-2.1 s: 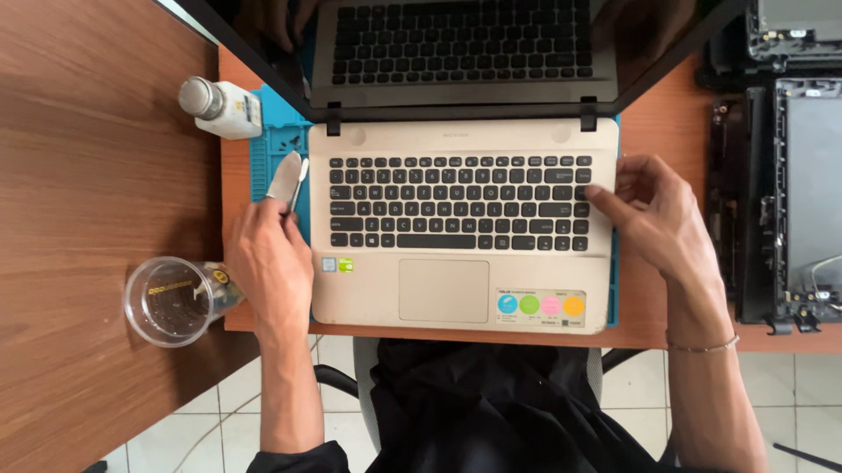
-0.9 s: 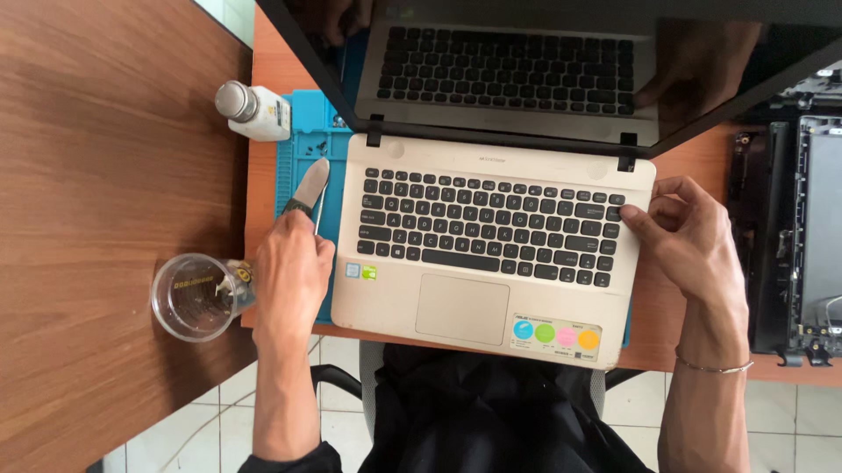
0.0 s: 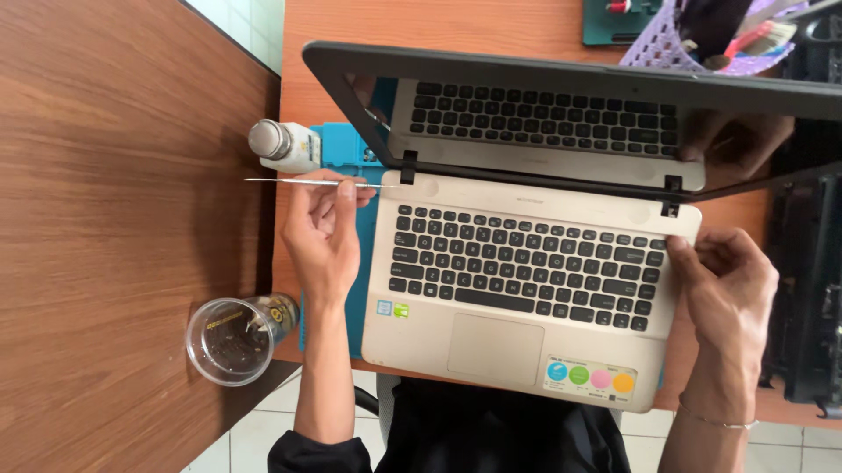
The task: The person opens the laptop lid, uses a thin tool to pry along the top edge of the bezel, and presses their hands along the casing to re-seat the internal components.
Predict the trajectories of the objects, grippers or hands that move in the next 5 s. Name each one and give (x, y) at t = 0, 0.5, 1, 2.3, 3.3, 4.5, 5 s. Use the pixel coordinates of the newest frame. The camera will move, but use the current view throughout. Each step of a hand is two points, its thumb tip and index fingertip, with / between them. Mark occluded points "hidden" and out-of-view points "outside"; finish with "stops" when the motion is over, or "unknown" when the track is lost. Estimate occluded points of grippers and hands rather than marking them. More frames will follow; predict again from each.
thin metal spudger: (322, 183) (332, 162) (334, 188) (336, 174) (333, 189) (332, 191) (309, 217)
left hand: (349, 184)/(346, 178) (355, 166)/(354, 167) (359, 186)/(358, 178) (352, 171)/(350, 170) (351, 183)/(347, 181) (348, 185)/(346, 184) (327, 225)/(345, 241)
right hand: (673, 239)/(685, 242) (677, 239)/(689, 247) (673, 238)/(686, 245) (485, 246)/(496, 194) (483, 247)/(490, 199) (488, 251)/(491, 203) (658, 262)/(714, 235)

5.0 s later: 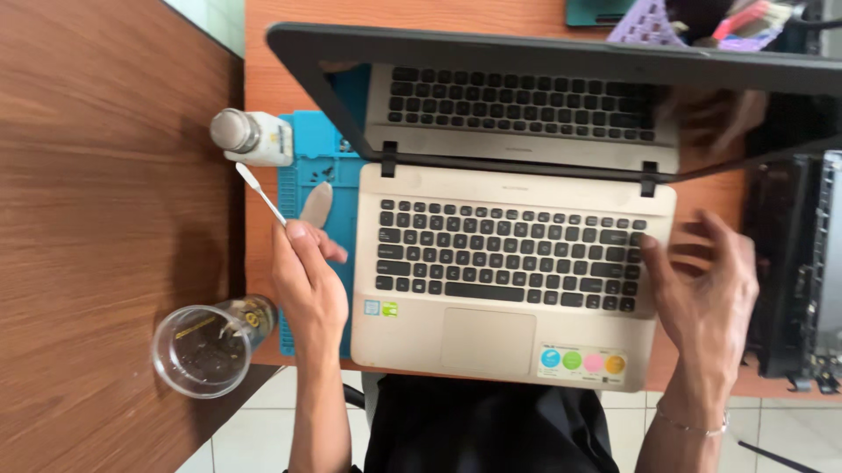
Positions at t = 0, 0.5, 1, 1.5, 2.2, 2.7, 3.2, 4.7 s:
thin metal spudger: (279, 217) (301, 226) (300, 226) (304, 206) (310, 198) (319, 187) (317, 178) (323, 173)
left hand: (300, 225)/(320, 241) (314, 226)/(333, 241) (319, 229)/(339, 238) (317, 210)/(335, 222) (321, 199)/(339, 212) (371, 191)/(351, 175) (377, 188)/(354, 179) (332, 180)/(346, 177)
right hand: (644, 245)/(698, 215) (653, 230)/(664, 221) (658, 234)/(674, 223) (678, 253)/(679, 229) (722, 264)/(686, 236) (716, 257)/(681, 233) (712, 253)/(682, 230) (684, 228)/(677, 223)

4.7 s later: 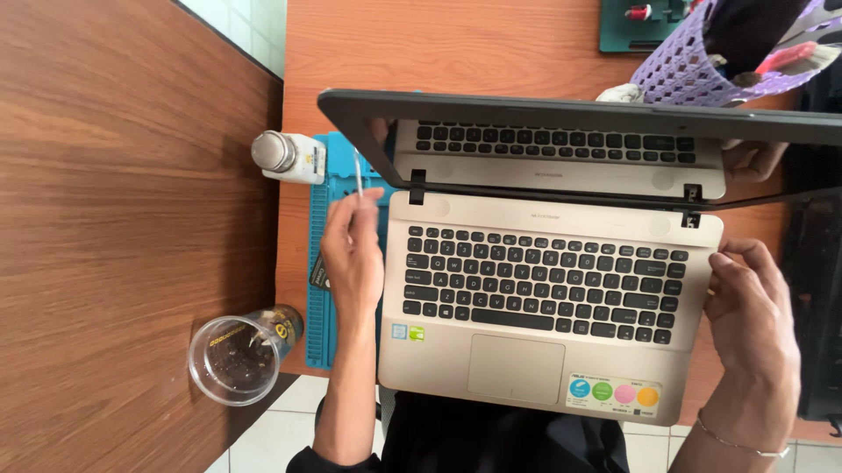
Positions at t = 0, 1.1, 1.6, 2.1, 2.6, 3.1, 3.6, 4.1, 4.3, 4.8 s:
thin metal spudger: (360, 192) (308, 184) (306, 180) (305, 180) (304, 166) (311, 151) (311, 155) (303, 200) (306, 201) (304, 206)
left hand: (369, 200)/(382, 196) (322, 178)/(328, 176) (320, 173)/(335, 175) (320, 172)/(334, 173) (321, 160)/(332, 165) (326, 150)/(341, 160) (326, 157)/(338, 163) (323, 192)/(330, 192) (330, 196)/(334, 195) (318, 197)/(328, 201)
right hand: (723, 261)/(714, 255) (724, 253)/(718, 252) (700, 253)/(715, 240) (666, 256)/(708, 252) (412, 249)/(418, 199) (407, 251)/(414, 199) stops

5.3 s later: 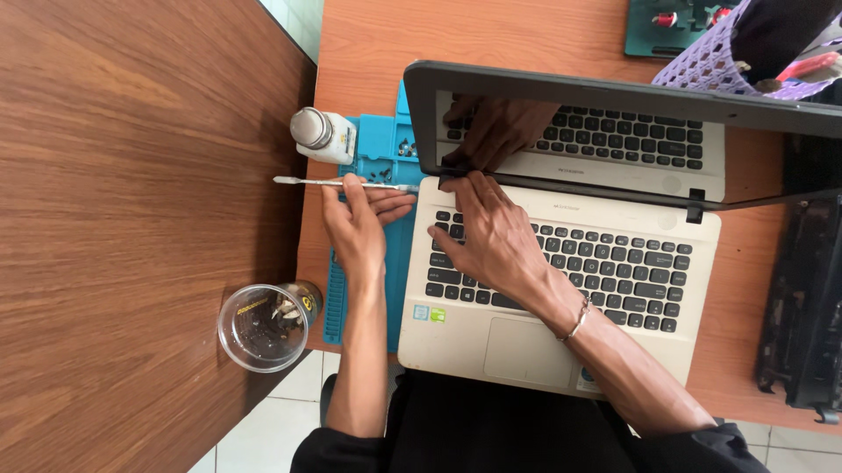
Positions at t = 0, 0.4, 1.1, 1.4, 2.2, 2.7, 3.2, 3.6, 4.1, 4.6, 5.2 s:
thin metal spudger: (346, 184) (344, 185) (358, 183) (356, 201) (364, 193) (350, 222) (357, 217) (356, 231) (354, 222) (351, 232) (349, 235)
left hand: (349, 175)/(363, 183) (358, 177)/(368, 184) (359, 173)/(377, 185) (373, 192)/(386, 194) (370, 185)/(390, 196) (354, 212)/(372, 218) (363, 208)/(384, 219) (367, 223)/(385, 227) (358, 214)/(380, 222) (366, 228)/(382, 235) (362, 230)/(381, 238)

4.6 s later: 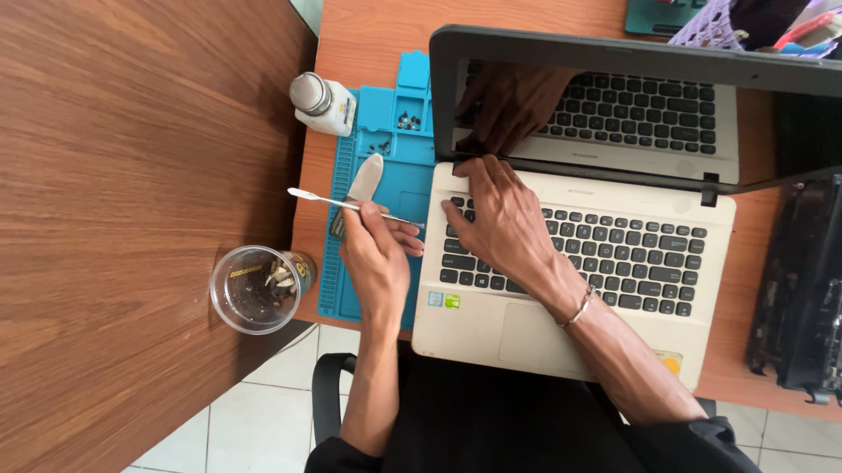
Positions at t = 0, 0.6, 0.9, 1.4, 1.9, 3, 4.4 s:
thin metal spudger: (357, 208) (354, 211) (364, 225) (368, 218) (364, 239) (405, 200) (403, 199)
left hand: (372, 204)/(387, 213) (367, 206)/(386, 216) (381, 218)/(390, 222) (378, 213)/(398, 230) (373, 235)/(393, 247) (412, 222)/(396, 231) (442, 259)/(417, 217)
right hand: (448, 203)/(465, 176) (448, 200)/(466, 176) (447, 198)/(465, 175) (448, 197)/(466, 174) (446, 197)/(464, 174) (592, 242)/(617, 213) (686, 290)/(733, 237)

